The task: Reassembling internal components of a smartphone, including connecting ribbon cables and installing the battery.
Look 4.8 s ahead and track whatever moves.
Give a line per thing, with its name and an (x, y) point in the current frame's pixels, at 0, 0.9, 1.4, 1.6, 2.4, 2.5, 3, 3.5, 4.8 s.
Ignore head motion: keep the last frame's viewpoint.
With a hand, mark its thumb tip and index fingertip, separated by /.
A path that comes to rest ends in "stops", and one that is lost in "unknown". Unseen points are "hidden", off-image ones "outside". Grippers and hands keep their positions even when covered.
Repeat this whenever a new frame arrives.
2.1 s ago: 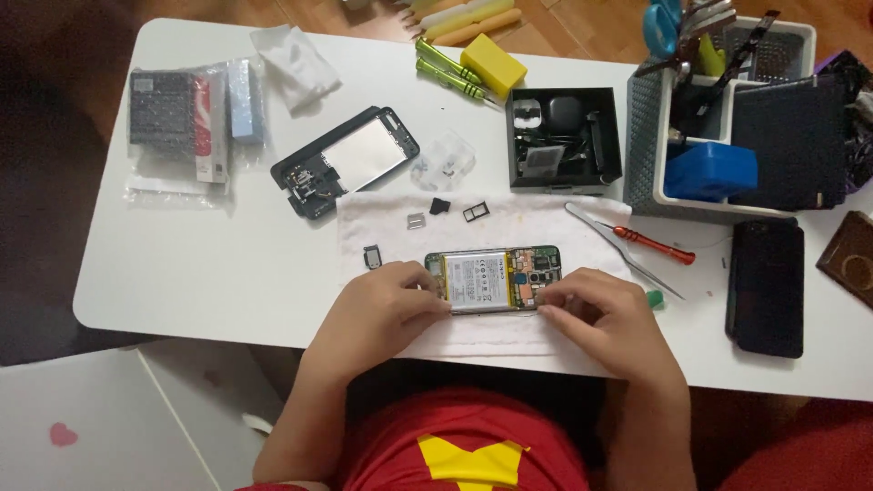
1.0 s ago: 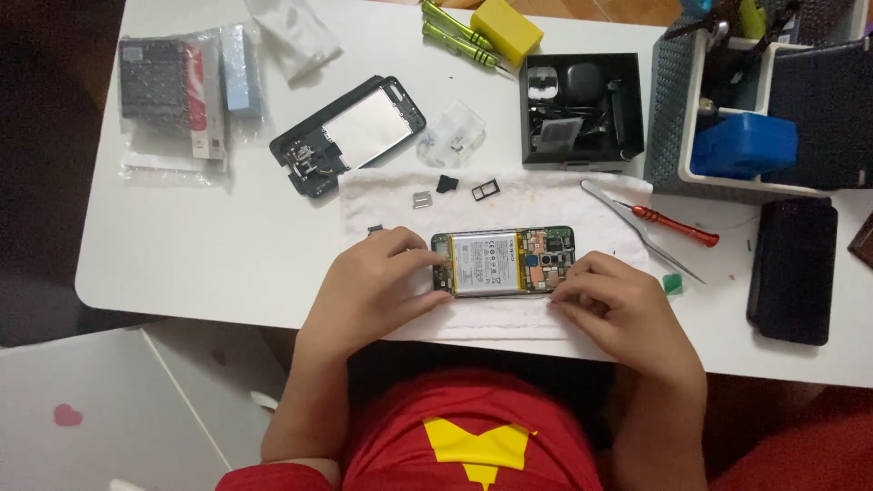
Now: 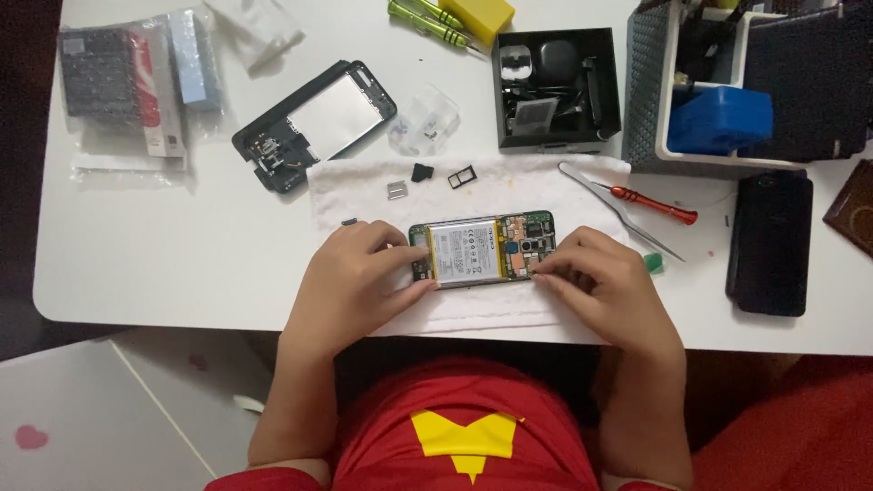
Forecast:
left hand: (427, 280)/(427, 254) (471, 286)/(484, 270) (519, 303)/(527, 289) (518, 300)/(523, 288) (521, 295)/(527, 281) (516, 291)/(524, 278) (506, 275)/(522, 272) (505, 283)/(520, 280) (511, 278)/(523, 275)

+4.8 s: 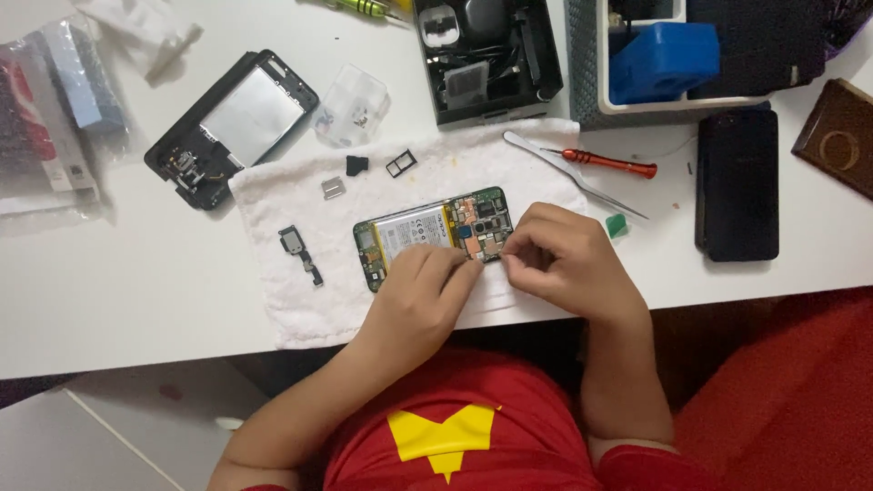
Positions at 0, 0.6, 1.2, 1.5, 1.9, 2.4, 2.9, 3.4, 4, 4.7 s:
left hand: (466, 265)/(478, 261) (477, 274)/(489, 264) (486, 263)/(481, 258) (482, 276)/(489, 254) (485, 277)/(491, 255) (488, 279)/(490, 261) (477, 279)/(486, 259) stops
right hand: (500, 254)/(507, 258) (499, 254)/(508, 257) (517, 238)/(516, 235) (512, 244)/(515, 233) (510, 241)/(513, 232) (508, 243)/(526, 230) (504, 238)/(528, 232) (505, 240)/(533, 236) (509, 239)/(534, 241) (515, 234)/(536, 235)

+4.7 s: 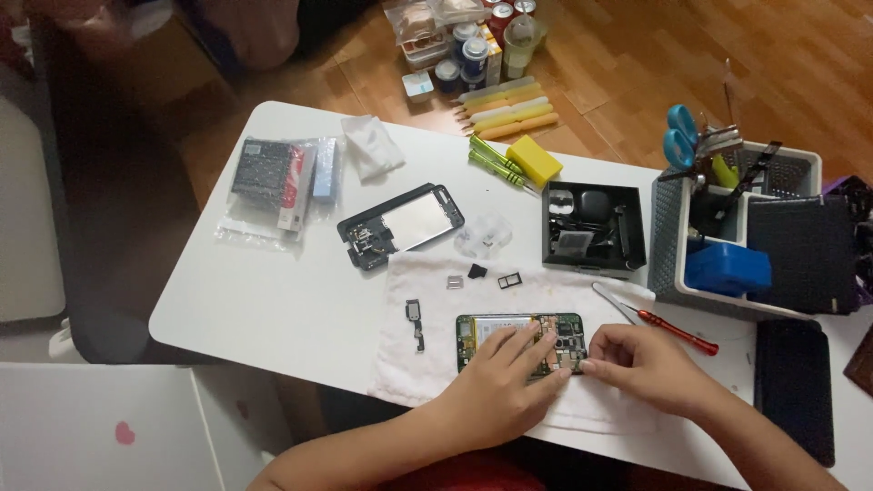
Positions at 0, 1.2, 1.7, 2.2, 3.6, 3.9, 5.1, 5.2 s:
left hand: (555, 385)/(563, 371) (554, 390)/(571, 370) (553, 390)/(568, 371) (543, 380)/(556, 372) (549, 368)/(543, 367) stops
right hand: (581, 365)/(599, 372) (597, 397)/(585, 369) (584, 395)/(579, 373) (579, 389)/(580, 380) (583, 372)/(582, 370) (587, 373)/(586, 372) (584, 398)/(579, 376) (584, 398)/(578, 376)

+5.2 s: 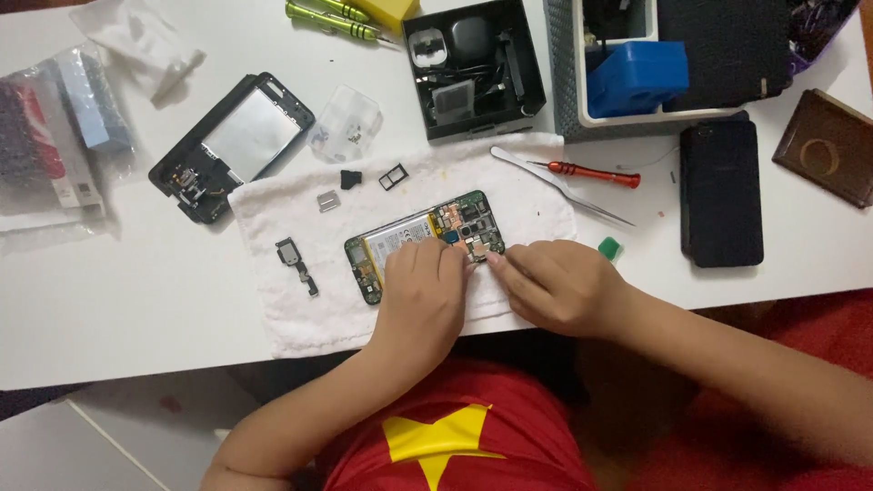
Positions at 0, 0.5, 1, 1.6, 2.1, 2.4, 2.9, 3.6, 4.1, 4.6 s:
left hand: (464, 261)/(455, 261) (464, 260)/(456, 263) (464, 260)/(456, 262) (460, 258)/(453, 260) (459, 258)/(451, 260) (450, 262)/(443, 265) (429, 273)/(420, 275) (404, 286)/(393, 286) (379, 300)/(369, 293) (369, 304)/(362, 286)
right hand: (503, 283)/(493, 261) (502, 284)/(491, 263) (497, 277)/(484, 255) (503, 272)/(483, 249) (495, 266)/(487, 252) (494, 269)/(491, 257) (493, 272)/(487, 254) (453, 292)/(461, 278) (454, 278)/(457, 271) (438, 263)/(442, 260)

